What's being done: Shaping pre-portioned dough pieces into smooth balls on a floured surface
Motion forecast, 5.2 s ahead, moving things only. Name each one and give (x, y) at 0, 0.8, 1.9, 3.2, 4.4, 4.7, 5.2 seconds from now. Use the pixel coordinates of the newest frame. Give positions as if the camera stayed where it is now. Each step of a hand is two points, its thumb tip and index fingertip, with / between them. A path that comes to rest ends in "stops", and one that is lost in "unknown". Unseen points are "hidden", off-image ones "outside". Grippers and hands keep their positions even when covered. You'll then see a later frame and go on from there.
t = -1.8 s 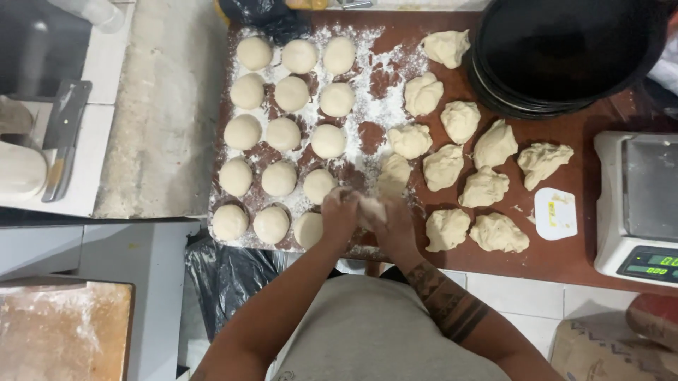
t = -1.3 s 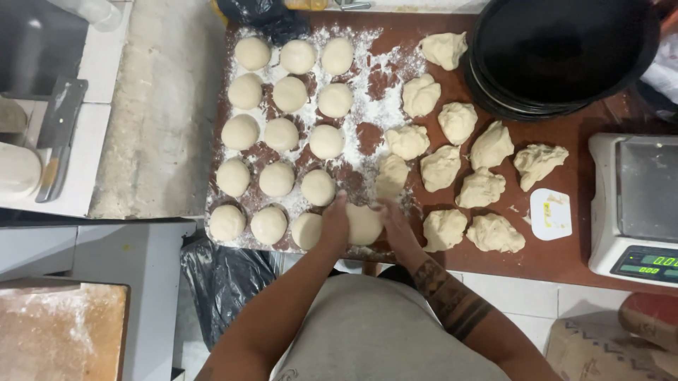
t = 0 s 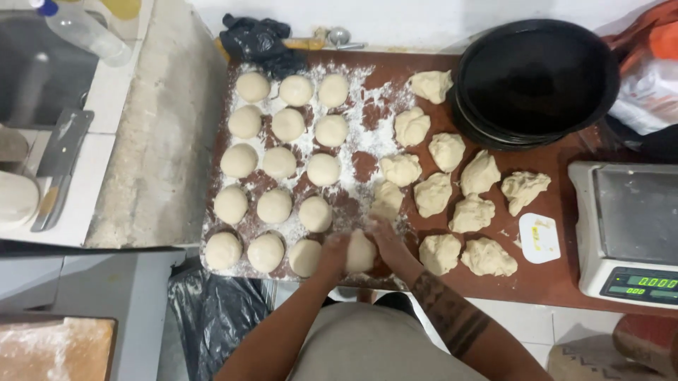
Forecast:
pale dough piece: (360, 251) (364, 245) (366, 268) (350, 259) (370, 267) (361, 256) (363, 255)
left hand: (348, 232)/(348, 233) (350, 222)/(362, 239) (348, 233)/(357, 236) (341, 236)/(351, 243) (360, 232)/(371, 244) (363, 223)/(369, 228) (360, 232)/(359, 226)
right hand: (374, 226)/(370, 218) (372, 222)/(370, 220) (365, 251)/(378, 265) (339, 254)/(358, 255) (364, 252)/(377, 258) (352, 244)/(357, 244) (358, 244)/(370, 244)

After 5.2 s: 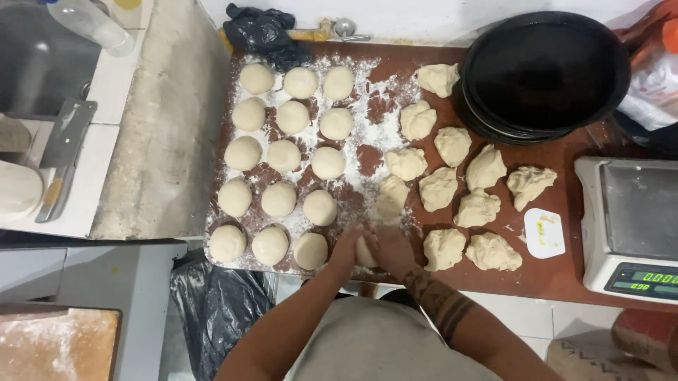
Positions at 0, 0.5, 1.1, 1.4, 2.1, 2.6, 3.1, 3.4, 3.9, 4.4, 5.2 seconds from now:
pale dough piece: (367, 251) (362, 262) (356, 259) (363, 259) (355, 241) (357, 251) (358, 253) (350, 260) (357, 253) (356, 259) (369, 265)
left hand: (364, 227)/(363, 222) (349, 225)/(358, 235) (354, 227)/(359, 233) (350, 229)/(358, 229) (346, 214)/(354, 239) (341, 216)/(360, 217) (344, 224)/(358, 223) (343, 220)/(357, 227) (338, 223)/(358, 226) (361, 219)/(374, 237) (350, 229)/(365, 233)
right hand: (362, 240)/(374, 240) (354, 243)/(368, 256) (350, 240)/(367, 252) (351, 247)/(369, 254) (347, 236)/(362, 238) (351, 240)/(366, 245) (350, 247)/(363, 243) (340, 251)/(360, 258) (358, 243)/(378, 248) (356, 249)/(361, 249) (359, 251)/(379, 257)

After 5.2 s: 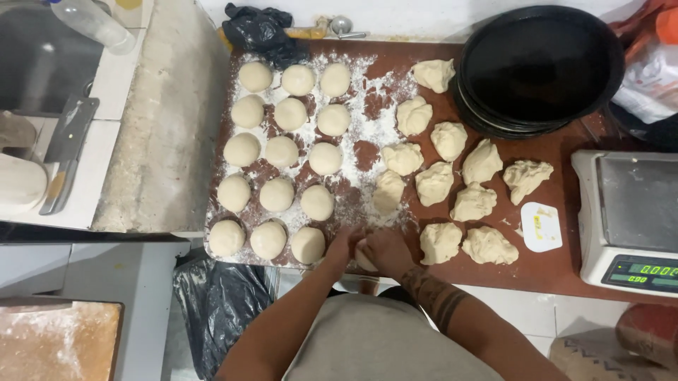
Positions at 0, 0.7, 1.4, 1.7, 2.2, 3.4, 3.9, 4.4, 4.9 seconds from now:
pale dough piece: (366, 255) (356, 252) (356, 244) (370, 238) (369, 246) (375, 77) stops
pale dough piece: (388, 193) (388, 193) (388, 193) (388, 193) (388, 193) (388, 193) (383, 187) (378, 214) (374, 216)
left hand: (344, 217)/(360, 222) (350, 218)/(354, 230) (352, 220)/(356, 230) (371, 231)/(363, 227) (364, 234)/(353, 229) (251, 267)/(256, 266) (275, 251)/(281, 251) (317, 242)/(320, 239) (366, 189)/(361, 197)
right hand: (354, 240)/(373, 245) (355, 238)/(373, 248) (373, 229)/(370, 227) (373, 246)/(382, 226) (367, 246)/(379, 235) (388, 75)/(391, 80) (380, 197)/(378, 182) (368, 212)/(378, 203) (377, 201)/(380, 196)

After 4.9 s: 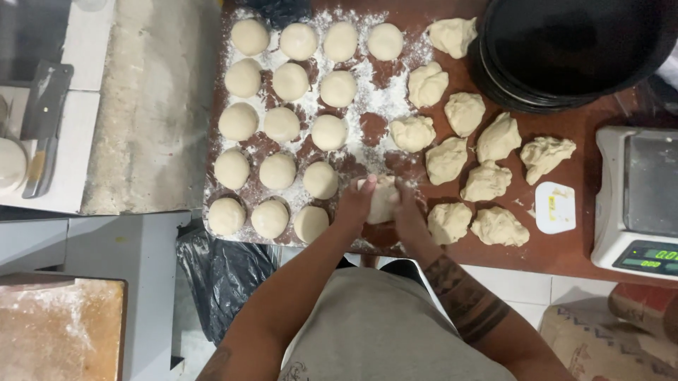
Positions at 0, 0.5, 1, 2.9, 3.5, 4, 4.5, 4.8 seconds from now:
pale dough piece: (380, 200) (378, 187) (386, 196) (387, 198) (370, 191) (358, 210) (368, 220) (374, 206)
left hand: (374, 176)/(368, 181) (382, 166)/(368, 169) (407, 179)/(391, 179) (378, 185)/(380, 187) (364, 197)/(367, 182) (354, 192)/(355, 193) (356, 193)/(363, 180) (358, 179)/(363, 185)
right hand: (386, 190)/(389, 183) (378, 203)/(398, 175) (424, 171)/(412, 174) (386, 196)/(401, 183) (392, 189)/(390, 184) (385, 199)/(379, 198) (371, 220)/(375, 209) (379, 196)/(384, 184)

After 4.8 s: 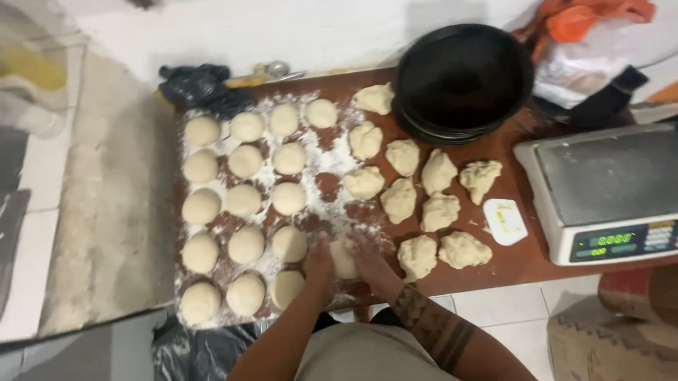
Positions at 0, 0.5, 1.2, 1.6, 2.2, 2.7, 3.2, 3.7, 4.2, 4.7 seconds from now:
pale dough piece: (344, 258) (344, 265) (339, 247) (348, 241) (326, 258) (331, 258) (327, 266) stops
left hand: (321, 237)/(328, 241) (332, 243)/(340, 254) (323, 229)/(330, 238) (332, 234)/(341, 235) (308, 232)/(328, 234) (314, 246)/(330, 244) (313, 244)/(333, 250) (317, 243)/(328, 243) (318, 243)/(330, 241) (313, 239)/(329, 236)
right hand: (343, 248)/(347, 236) (347, 239)/(347, 237) (334, 217)/(337, 227) (341, 238)/(344, 228) (327, 264)/(333, 241) (328, 253)/(338, 242) (330, 253)/(337, 255) (326, 260)/(331, 244) (330, 253)/(338, 246) (332, 256)/(340, 253)

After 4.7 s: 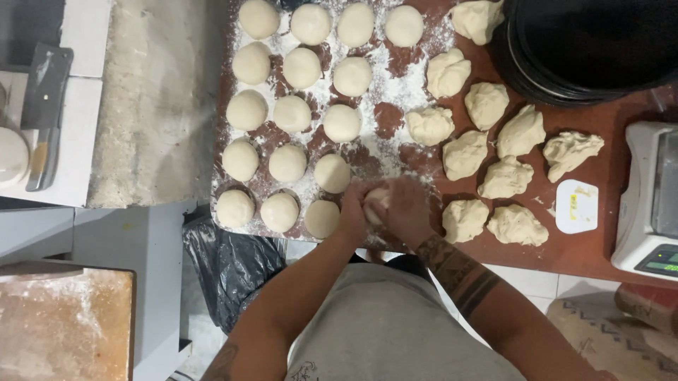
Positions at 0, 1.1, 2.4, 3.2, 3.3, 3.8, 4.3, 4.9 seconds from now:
pale dough piece: (376, 205) (389, 208) (382, 206) (380, 210) (380, 205) (384, 198) (383, 194) (386, 69)
left hand: (369, 177)/(384, 177) (366, 176)/(387, 177) (377, 181)/(391, 182) (378, 185)/(383, 185) (379, 188)/(378, 184) (399, 202)/(384, 177) (378, 180)/(370, 170) (301, 209)/(292, 194)
right hand: (379, 198)/(387, 196) (386, 194)/(400, 201) (370, 194)/(387, 193) (398, 197)/(390, 198) (414, 195)/(400, 194) (425, 226)/(423, 222) (378, 196)/(387, 179) (392, 73)/(413, 65)

